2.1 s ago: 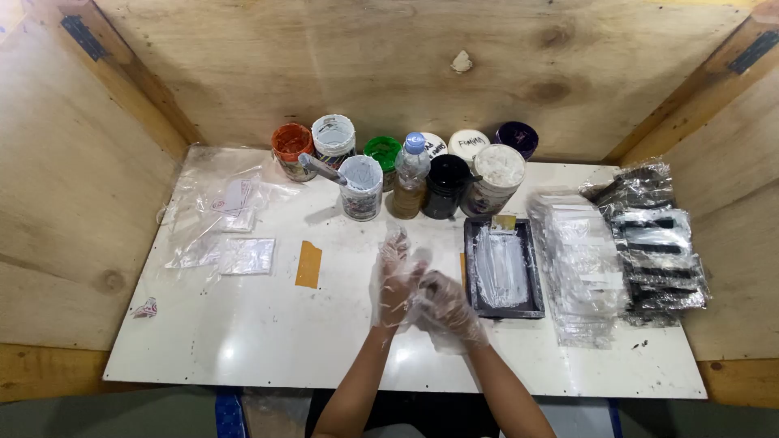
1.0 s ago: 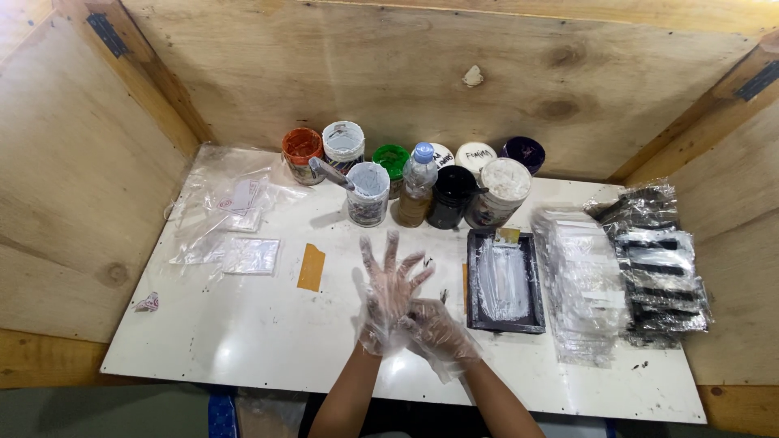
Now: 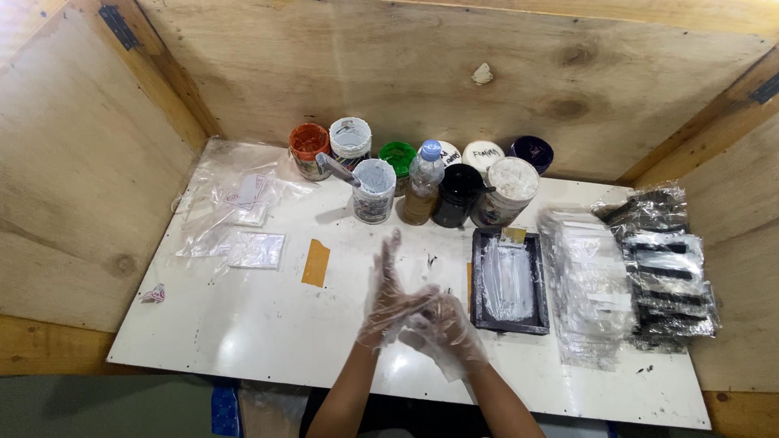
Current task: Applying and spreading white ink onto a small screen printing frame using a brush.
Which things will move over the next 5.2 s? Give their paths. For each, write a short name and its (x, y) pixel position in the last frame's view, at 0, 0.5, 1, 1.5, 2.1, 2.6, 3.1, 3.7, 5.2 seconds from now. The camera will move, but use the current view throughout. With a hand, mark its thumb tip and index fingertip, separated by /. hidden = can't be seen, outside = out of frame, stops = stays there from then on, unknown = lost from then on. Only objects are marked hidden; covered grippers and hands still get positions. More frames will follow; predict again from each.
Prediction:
clear plastic sheet: hidden hidden hidden hidden (220, 242) (220, 242) (220, 242) (245, 230) (402, 271)
left hand: (445, 285)/(392, 227) (435, 284)/(390, 234) (435, 288)/(386, 242) (389, 263)/(371, 231) (298, 254)/(267, 234) (279, 243)/(279, 252) (240, 225)/(200, 210) (282, 213)/(284, 213) (392, 254)/(387, 255)
right hand: (411, 321)/(411, 324) (401, 339)/(397, 331) (390, 332)/(391, 333) (389, 349)/(398, 359) (425, 293)/(417, 315) (430, 289)/(421, 304) (440, 284)/(429, 295) (441, 283)/(429, 294) (434, 287)/(440, 247)

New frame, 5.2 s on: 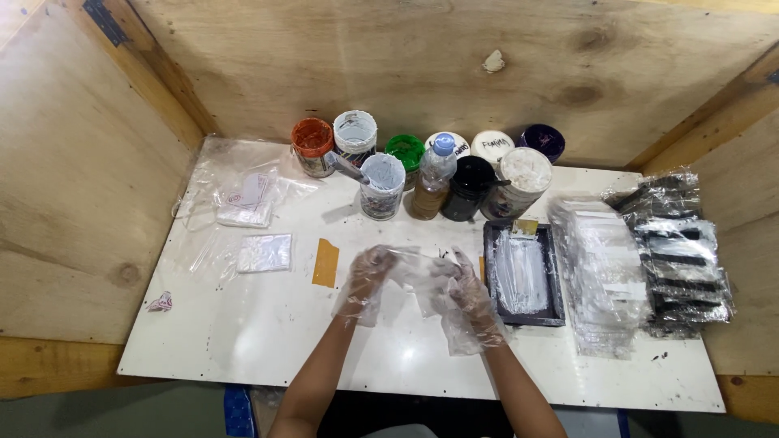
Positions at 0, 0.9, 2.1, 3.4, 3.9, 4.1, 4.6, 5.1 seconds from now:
clear plastic sheet: (414, 270) (418, 273) (419, 281) (436, 272) (440, 272) (435, 278) (439, 259) (416, 265)
clear plastic sheet: hidden hidden hidden (293, 228) (303, 237) (302, 235) (324, 232) (324, 232)
left hand: (403, 254)/(397, 254) (416, 267)/(409, 260) (408, 272)/(400, 272) (278, 241)/(265, 230) (280, 242)/(266, 219) (270, 250)/(261, 235) (299, 227)/(236, 189) (263, 201)/(216, 188)
right hand: (448, 285)/(452, 244) (438, 284)/(445, 258) (430, 297)/(451, 249) (488, 262)/(505, 260) (473, 268)/(475, 273) (458, 273)/(461, 274) (447, 251)/(447, 245) (431, 241)/(430, 243)

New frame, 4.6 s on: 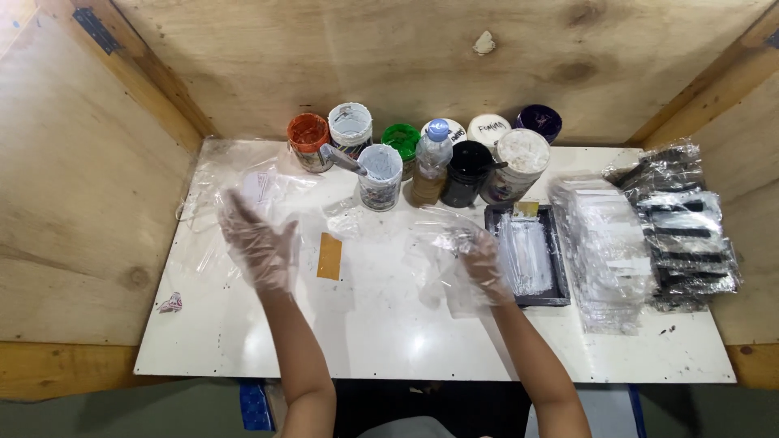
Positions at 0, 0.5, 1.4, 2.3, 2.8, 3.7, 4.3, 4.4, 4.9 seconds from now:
clear plastic sheet: (438, 243) (416, 252) (383, 251) (407, 254) (400, 269) stops
left hand: (297, 219)/(232, 183) (260, 195)/(213, 183) (357, 223)/(352, 222) (349, 245)/(336, 231) (343, 258)/(330, 245) (341, 250)/(313, 236) (438, 287)/(423, 248) (456, 285)/(440, 243) (472, 285)/(475, 257)
right hand: (445, 235)/(446, 229) (429, 227)/(428, 228) (434, 266)/(429, 266) (473, 239)/(475, 227) (472, 259)/(473, 249) (487, 258)/(489, 244) (502, 226)/(512, 202) (504, 223)/(513, 200) (486, 224)/(498, 203)

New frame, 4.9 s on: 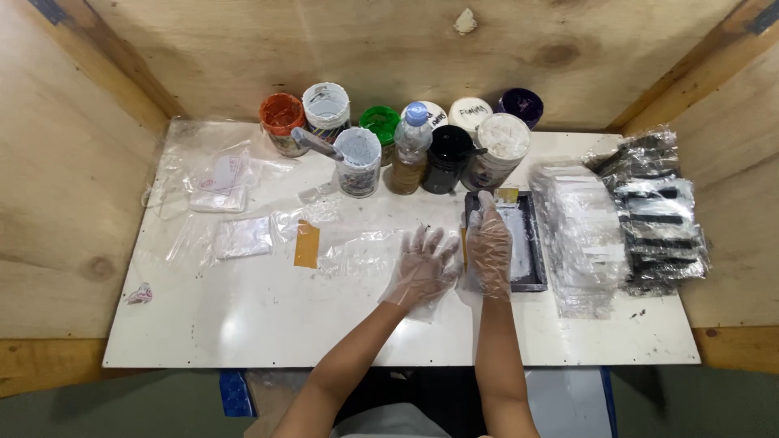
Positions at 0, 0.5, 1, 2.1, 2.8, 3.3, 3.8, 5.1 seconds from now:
black screen printing frame: (505, 241) (505, 241) (505, 241) (505, 241) (511, 244) (511, 243) (470, 247) (444, 253)
left hand: (455, 271)/(459, 243) (406, 253)/(402, 221) (359, 241)/(346, 210) (251, 222)/(207, 224) (491, 290)/(484, 277) (462, 269)/(461, 272) (435, 295)/(456, 274) (428, 309)/(414, 270)
right hand: (470, 211)/(482, 190) (412, 226)/(428, 206) (421, 225)/(434, 209) (499, 205)/(505, 193) (543, 243)/(546, 245) (548, 237)/(548, 244) (506, 245)/(507, 248) (477, 251)/(477, 248)

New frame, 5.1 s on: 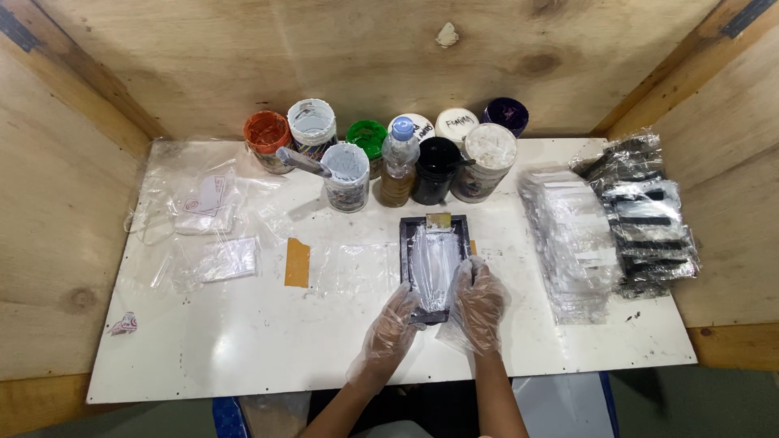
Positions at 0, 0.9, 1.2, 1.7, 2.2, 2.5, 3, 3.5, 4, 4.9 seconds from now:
small yellow squeegee: (438, 221) (444, 222) (449, 222) (439, 249) (440, 287) (441, 301) (433, 250) (440, 294) (437, 265) (442, 299)
left hand: (422, 326)/(406, 285) (421, 295)/(403, 228) (379, 231)/(394, 241) (369, 241)/(380, 235) (372, 241)/(387, 237) (372, 240)/(390, 236) (376, 233)/(396, 232) (377, 245)/(395, 238) (384, 266)/(398, 239) (396, 266)/(399, 242)
right hand: (468, 264)/(468, 261) (441, 229)/(453, 214) (446, 234)/(450, 238) (442, 252)/(457, 257) (447, 294)/(462, 301) (445, 299)/(462, 305) (438, 256)/(447, 265) (446, 294)/(457, 297) (440, 263)/(448, 272) (457, 286)/(468, 288)

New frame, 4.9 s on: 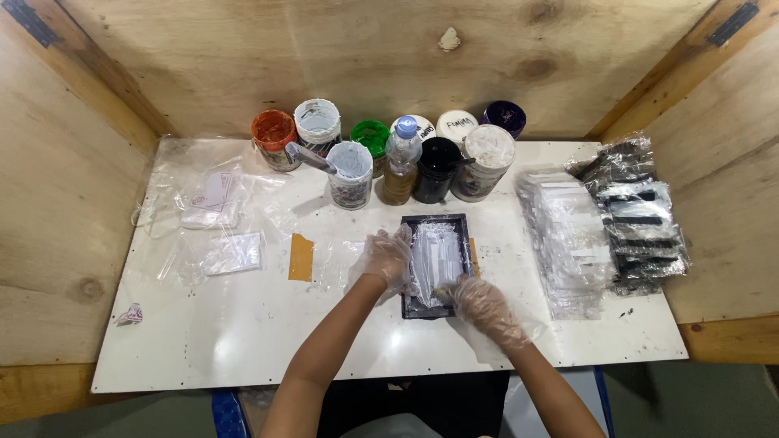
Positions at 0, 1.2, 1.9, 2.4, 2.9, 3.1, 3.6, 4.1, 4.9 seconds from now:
black screen printing frame: (437, 266) (438, 266) (438, 266) (436, 269) (434, 268) (436, 267) (479, 256) (480, 257) (405, 261)
small yellow squeegee: (442, 293) (443, 249) (438, 217) stops
left hand: (396, 266)/(398, 242) (392, 261)/(396, 237) (376, 236)/(398, 228) (416, 297)/(402, 240) (400, 263)/(385, 234) (400, 264)/(388, 236) (399, 263)/(394, 240) (397, 258)/(390, 234) (388, 255)/(370, 248)
right hand: (456, 282)/(467, 284) (451, 239)/(457, 260) (440, 208)/(457, 216) (466, 262)/(475, 247) (457, 277)/(474, 264) (457, 275)/(473, 264) (499, 268)/(498, 263) (504, 270)/(517, 269) (429, 269)/(441, 257)

